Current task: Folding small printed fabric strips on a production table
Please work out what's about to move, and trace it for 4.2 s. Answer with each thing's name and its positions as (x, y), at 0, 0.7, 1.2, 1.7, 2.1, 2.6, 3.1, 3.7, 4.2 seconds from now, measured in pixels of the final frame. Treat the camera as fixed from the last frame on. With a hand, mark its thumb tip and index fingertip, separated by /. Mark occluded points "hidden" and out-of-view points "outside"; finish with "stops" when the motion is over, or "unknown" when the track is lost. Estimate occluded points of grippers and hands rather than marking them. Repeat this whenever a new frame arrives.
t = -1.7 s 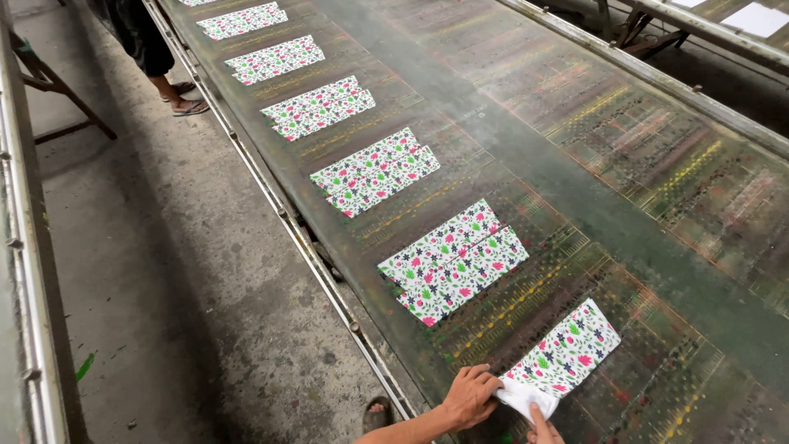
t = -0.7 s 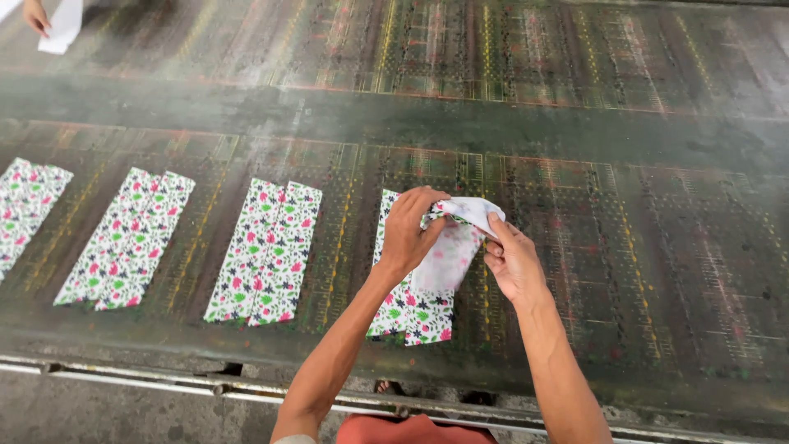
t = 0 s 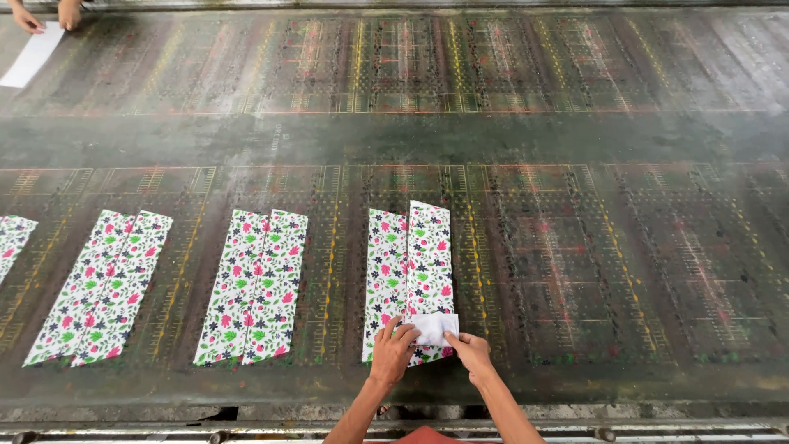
stack of floral printed fabric strips: (430, 274) (427, 288) (425, 284) (430, 269) (394, 314) (363, 218) (381, 283) (382, 284) (403, 275)
left hand: (413, 344)/(418, 332) (412, 368)/(419, 355) (433, 370)/(419, 348) (418, 320)/(413, 299) (377, 281)/(370, 263) (358, 261)/(358, 244) (366, 356)/(371, 348) (380, 376)/(374, 355) (392, 353)/(386, 335)
right hand: (445, 333)/(443, 339) (442, 348)/(458, 352) (436, 341)/(436, 347) (447, 295)/(445, 301) (417, 265)/(416, 278) (391, 248)/(391, 255) (397, 343)/(401, 355) (398, 339)/(409, 348) (408, 324)/(415, 333)

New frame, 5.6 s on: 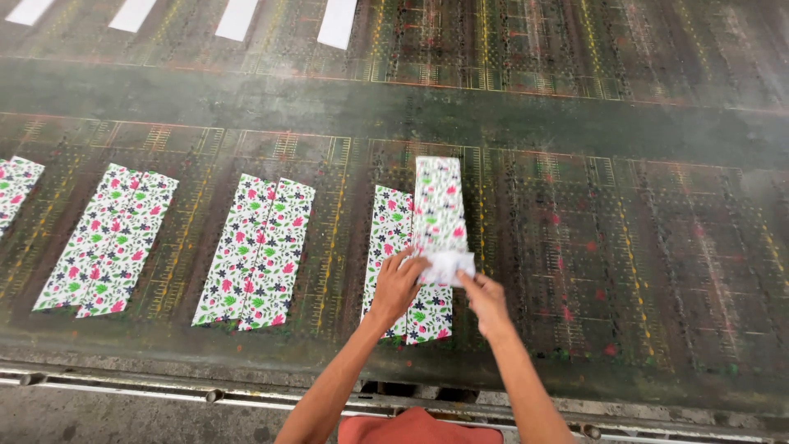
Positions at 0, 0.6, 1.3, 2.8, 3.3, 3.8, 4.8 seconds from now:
stack of floral printed fabric strips: (440, 222) (432, 260) (423, 245) (378, 252) (370, 262) (376, 252) (199, 301)
left hand: (422, 278)/(430, 263) (412, 331)/(420, 326) (411, 321)/(411, 302) (357, 324)/(358, 321) (362, 342)/(365, 334) (368, 343)/(357, 312) (172, 261)/(171, 235)
right hand: (459, 272)/(459, 277) (444, 320)/(457, 321) (430, 301)/(435, 304) (394, 320)/(403, 334) unknown

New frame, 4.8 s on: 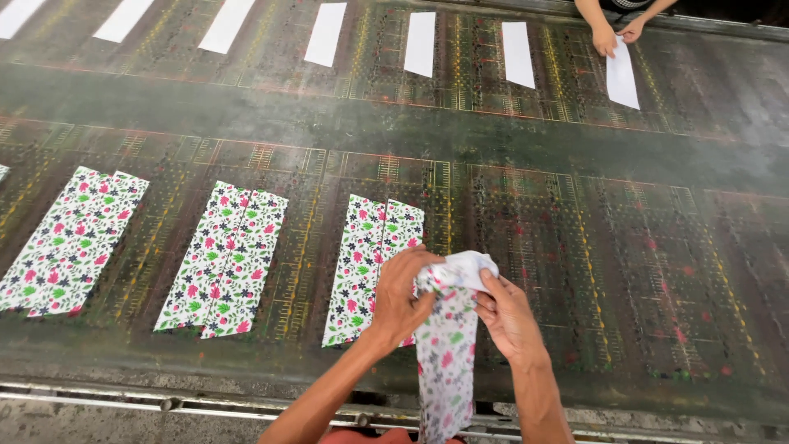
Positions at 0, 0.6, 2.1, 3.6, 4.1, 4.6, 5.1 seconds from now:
stack of floral printed fabric strips: (449, 327) (393, 230) (390, 182) (353, 261) (255, 251) (136, 239) (199, 232)
left hand: (430, 288)/(443, 262) (368, 280)/(380, 269) (370, 198)/(374, 179) (345, 341)/(334, 326) (210, 268)/(224, 255) (125, 206)/(121, 188) (172, 289)/(179, 280)
right hand: (481, 273)/(476, 279) (404, 277)/(405, 281) (398, 176)/(404, 189) (351, 320)/(359, 327) (274, 260)/(279, 262) (180, 209)/(178, 220) (199, 285)/(206, 296)

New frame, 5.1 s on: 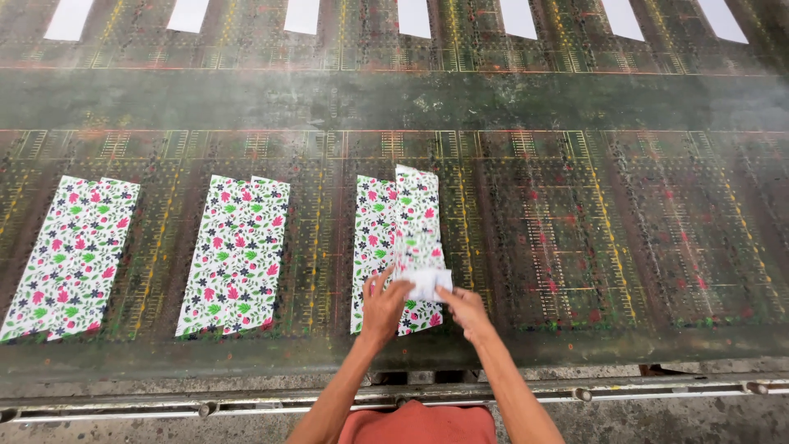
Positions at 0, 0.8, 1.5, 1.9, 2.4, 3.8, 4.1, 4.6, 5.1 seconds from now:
stack of floral printed fabric strips: (419, 234) (418, 252) (421, 229) (393, 139) (372, 245) (366, 244) (329, 230) (164, 294) (145, 186)
left hand: (403, 294)/(415, 285) (412, 343)/(412, 321) (399, 292)/(401, 274) (364, 161)/(373, 136) (356, 311)/(362, 310) (358, 316)/(357, 302) (300, 274)/(303, 257) (112, 250)/(132, 227) (127, 232)/(129, 213)
right hand: (437, 287)/(439, 297) (432, 316)/(438, 324) (429, 269)/(434, 278) (405, 141)/(407, 149) (389, 308)/(396, 310) (373, 297)/(376, 306) (343, 260)/(345, 266) (223, 239)/(230, 248) (177, 227)/(183, 233)

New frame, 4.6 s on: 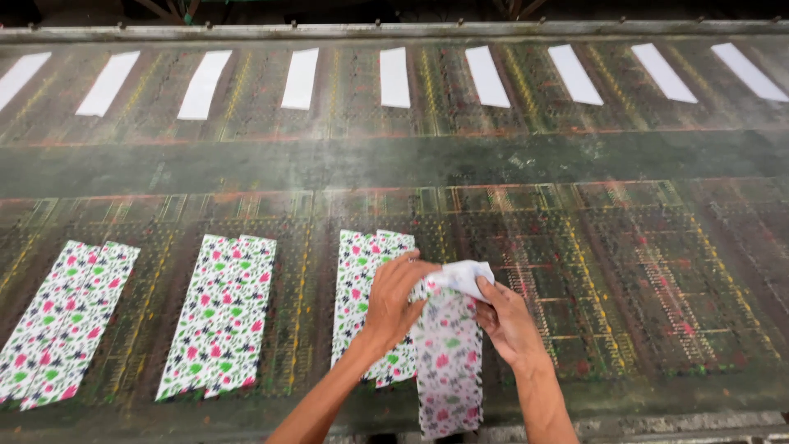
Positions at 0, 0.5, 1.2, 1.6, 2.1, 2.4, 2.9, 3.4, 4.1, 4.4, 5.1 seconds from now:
stack of floral printed fabric strips: (450, 333) (389, 237) (393, 298) (391, 297) (388, 274) (365, 201) (344, 293) (345, 302) (347, 301) (345, 298) (224, 299)
left hand: (431, 291)/(437, 270) (374, 279)/(383, 261) (373, 375)/(384, 367) (388, 394)/(385, 361) (372, 334)/(372, 317) (340, 223)/(344, 201) (327, 366)/(335, 353) (327, 380)/(334, 371) (336, 399)/(337, 372) (355, 390)/(335, 367) (174, 320)/(177, 300)
right hand: (479, 281)/(482, 289) (417, 273)/(416, 279) (407, 360)/(418, 359) (404, 357)/(412, 365) (395, 306)/(401, 317) (371, 199)/(376, 207) (357, 353)/(361, 356) (358, 364)/(374, 366) (358, 363)/(379, 362) (353, 355)/(362, 356) (262, 299)/(266, 299)

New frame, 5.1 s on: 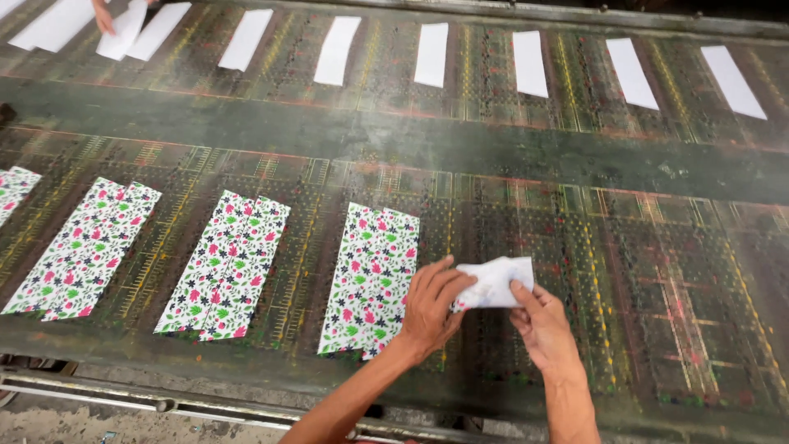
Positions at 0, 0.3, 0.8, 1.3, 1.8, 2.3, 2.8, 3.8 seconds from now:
stack of floral printed fabric strips: (493, 282) (404, 306) (379, 226) (388, 273) (386, 271) (373, 197) (378, 247) (639, 289)
left hand: (465, 298)/(471, 278) (390, 267)/(404, 241) (357, 274)/(372, 258) (360, 337)/(365, 336) (376, 359)/(370, 333) (350, 210)/(354, 197) (355, 301)/(362, 297) (651, 389)/(650, 364)
right hand: (514, 286)/(512, 286) (441, 256)/(438, 264) (396, 265)/(395, 272) (393, 337)/(406, 335) (387, 327)/(398, 329) (379, 193)/(387, 204) (384, 301)/(391, 304) (659, 355)/(662, 353)

